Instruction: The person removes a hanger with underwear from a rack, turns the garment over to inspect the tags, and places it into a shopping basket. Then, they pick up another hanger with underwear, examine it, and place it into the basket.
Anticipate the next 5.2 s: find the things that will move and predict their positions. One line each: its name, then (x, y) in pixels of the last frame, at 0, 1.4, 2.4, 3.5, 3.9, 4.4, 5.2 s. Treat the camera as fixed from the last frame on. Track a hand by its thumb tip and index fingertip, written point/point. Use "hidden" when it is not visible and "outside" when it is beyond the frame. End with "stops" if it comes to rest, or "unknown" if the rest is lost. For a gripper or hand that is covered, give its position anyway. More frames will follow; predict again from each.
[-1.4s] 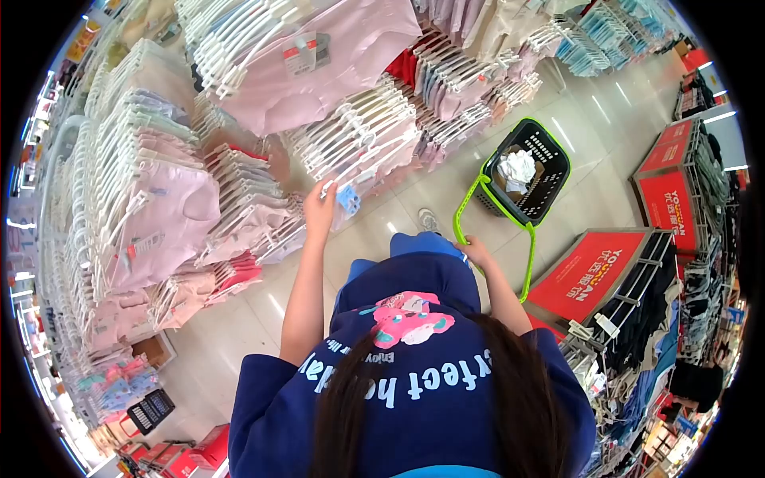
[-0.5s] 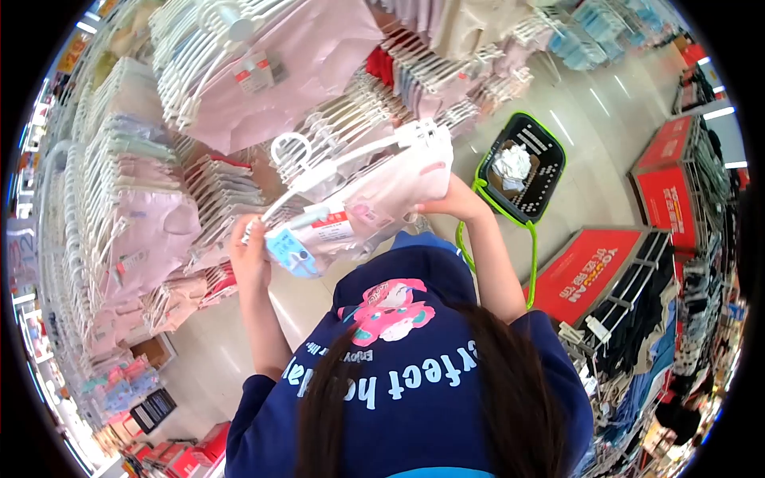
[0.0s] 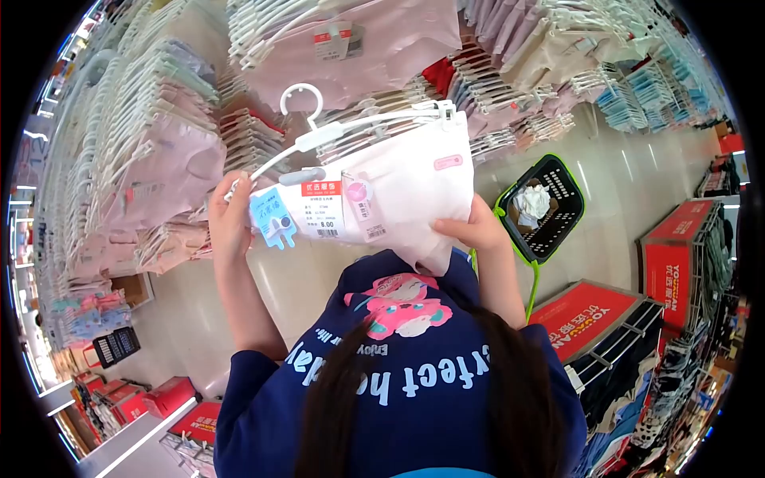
pale pink underwear on white hanger: (373, 191) (362, 191) (351, 219) (379, 217) (371, 203) (364, 201) (350, 196)
left hand: (241, 183)/(249, 175) (248, 216)/(255, 210) (284, 215)/(289, 214) (258, 202)/(271, 193) (252, 186)/(270, 178) (246, 186)/(263, 178) (229, 197)/(244, 189)
right hand: (436, 227)/(424, 188) (333, 233)/(305, 239) (351, 230)/(357, 226) (371, 242)/(360, 280) (363, 226)/(358, 269) (361, 231)/(353, 265) (356, 250)/(330, 252)

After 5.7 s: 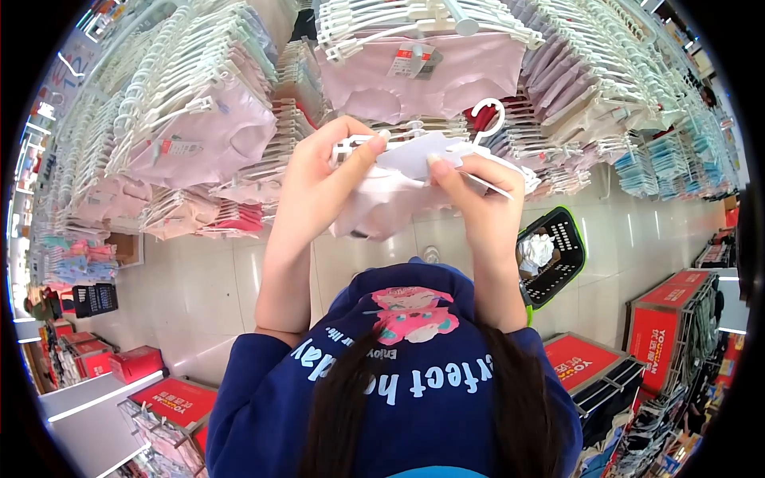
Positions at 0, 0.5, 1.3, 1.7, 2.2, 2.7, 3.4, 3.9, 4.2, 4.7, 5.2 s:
pale pink underwear on white hanger: (412, 179) (449, 170) (450, 165) (438, 174) (453, 172) (463, 176) (483, 193) (459, 183) (447, 164) (455, 164) (456, 177)
left hand: (380, 144)/(378, 152) (301, 132)/(313, 134) (289, 134)/(307, 137) (313, 149)/(322, 150) (327, 152)/(338, 156) (310, 153)/(332, 154) (357, 148)/(367, 154) (329, 142)/(345, 143) (320, 146)/(329, 152) (279, 165)/(305, 163) (296, 170)/(313, 176)
right hand: (433, 168)/(441, 173) (440, 232)/(430, 219) (451, 210)/(458, 204) (451, 201)/(451, 174) (456, 193)/(468, 147) (484, 203)/(496, 209) (435, 208)/(432, 216) (416, 206)/(410, 207) (432, 204)/(427, 196) (510, 221)/(517, 219) (510, 218)/(520, 226)

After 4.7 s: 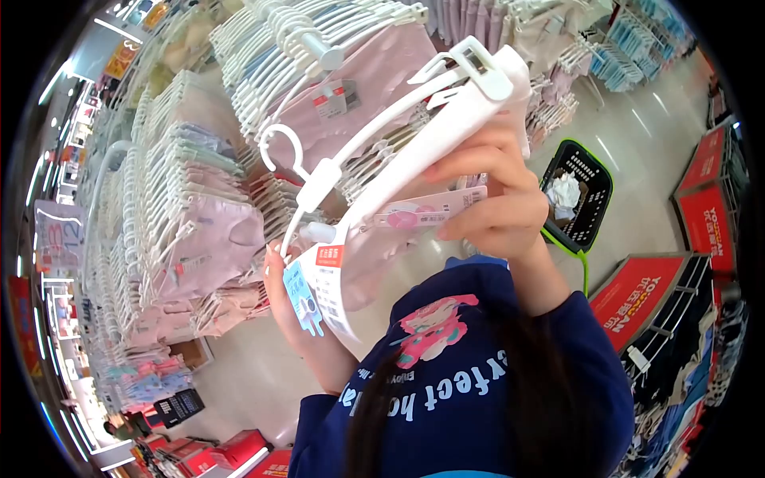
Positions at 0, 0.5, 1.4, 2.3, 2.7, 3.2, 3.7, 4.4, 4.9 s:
pale pink underwear on white hanger: (388, 191) (399, 201) (391, 212) (363, 214) (384, 218) (371, 217) (378, 221) (376, 216) (373, 208)
left hand: (261, 257)/(279, 247) (277, 254)/(293, 252) (292, 253)/(306, 250) (272, 245)/(281, 245) (281, 243)/(290, 245) (278, 245)/(287, 242) (297, 246)/(304, 249) (296, 250)/(304, 252) (286, 259)/(296, 260)
right hand: (454, 225)/(455, 223) (454, 221)/(460, 229) (428, 210)/(446, 197) (409, 254)/(420, 227) (424, 254)/(433, 215) (414, 269)/(423, 216) (390, 241)/(390, 216) (379, 234)/(357, 195) (396, 267)/(348, 240)

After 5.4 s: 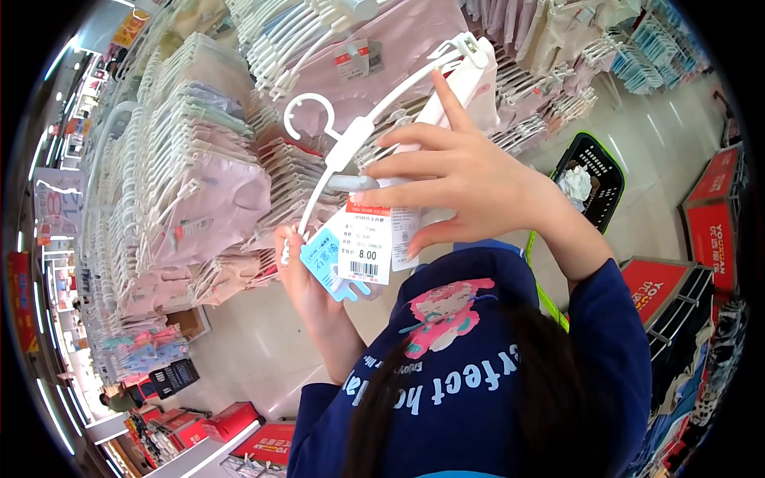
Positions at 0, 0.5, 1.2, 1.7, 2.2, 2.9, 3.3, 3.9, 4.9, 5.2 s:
pale pink underwear on white hanger: (388, 173) (391, 170) (396, 163) (419, 169) (417, 167) (418, 168) (418, 166) (408, 170) stops
left hand: (287, 237)/(300, 240) (281, 242)/(299, 217) (283, 228)/(296, 215) (281, 237)/(293, 210) (287, 221)/(299, 222) (288, 223)/(299, 224) (287, 223)/(298, 220) (281, 231)/(290, 217) (282, 228)/(297, 216) (283, 227)/(297, 215)
right hand: (426, 240)/(371, 207) (416, 241)/(369, 203) (415, 265)/(396, 189) (428, 290)/(406, 191) (426, 285)/(409, 185) (427, 284)/(411, 190) (429, 282)/(412, 188) (429, 272)/(414, 183) (417, 266)/(395, 205) (413, 269)/(390, 207)

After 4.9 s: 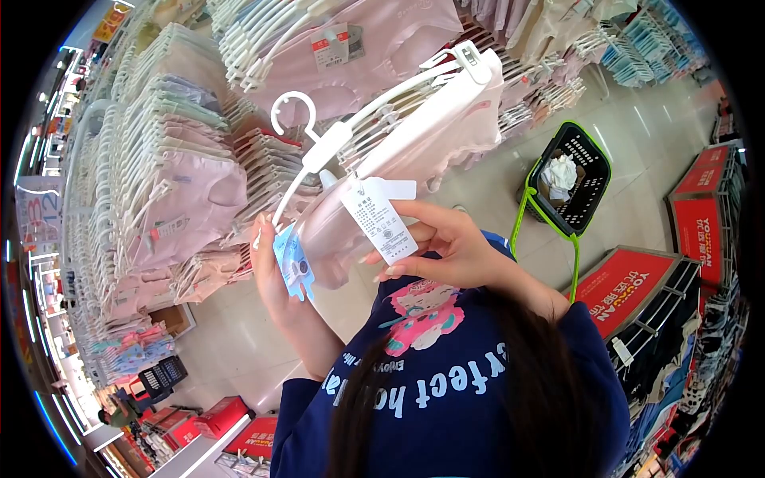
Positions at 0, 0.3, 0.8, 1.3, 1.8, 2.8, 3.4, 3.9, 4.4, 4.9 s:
pale pink underwear on white hanger: (382, 167) (385, 167) (373, 183) (369, 196) (348, 207) (383, 202) (383, 216) (378, 219) (372, 221) (380, 197)
left hand: (256, 229)/(272, 216) (257, 228)/(271, 214) (241, 237)/(252, 235) (258, 249)/(264, 245) (203, 261)/(218, 261) (242, 231)/(262, 217) (253, 233)/(279, 222) (259, 232)/(281, 225) (266, 233)/(283, 227) (255, 242)/(271, 223)
right hand: (399, 271)/(375, 205) (395, 274)/(370, 208) (457, 206)/(443, 169) (352, 195)/(331, 171) (496, 105)/(463, 61) (447, 227)/(412, 199) (450, 190)/(413, 224) (450, 231)/(402, 232) (435, 236)/(393, 230) (455, 144)/(417, 156)

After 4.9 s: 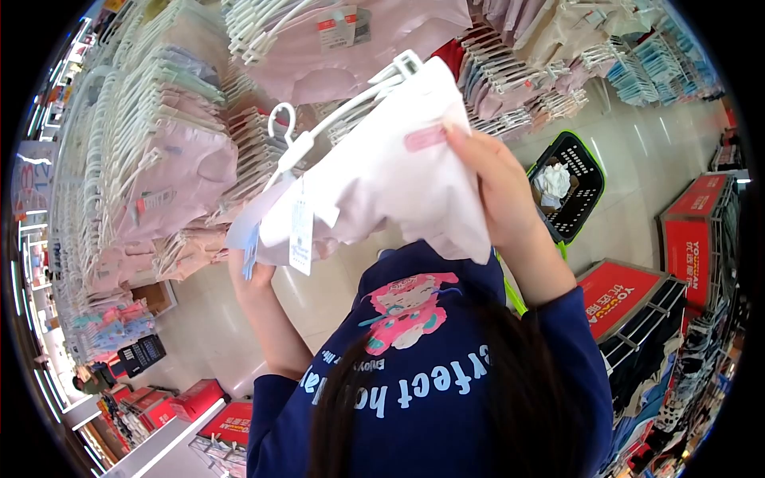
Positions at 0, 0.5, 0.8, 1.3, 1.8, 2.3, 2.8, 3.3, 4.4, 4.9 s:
pale pink underwear on white hanger: (371, 179) (340, 175) (324, 198) (310, 192) (293, 166) (236, 115) (547, 65) (506, 98) (576, 179) (528, 285)
left hand: (240, 218)/(258, 200) (208, 222)/(229, 193) (247, 231)/(252, 200) (389, 283)/(403, 256) (265, 236)/(231, 223) (230, 238)/(219, 209) (450, 300)/(456, 257) (443, 187)/(406, 127) (293, 217)/(354, 133) (206, 311)/(266, 322)
right hand: (454, 128)/(413, 138) (480, 88)/(470, 71) (393, 151)/(380, 175) (307, 185)/(336, 209) (329, 94)/(367, 106) outside unknown

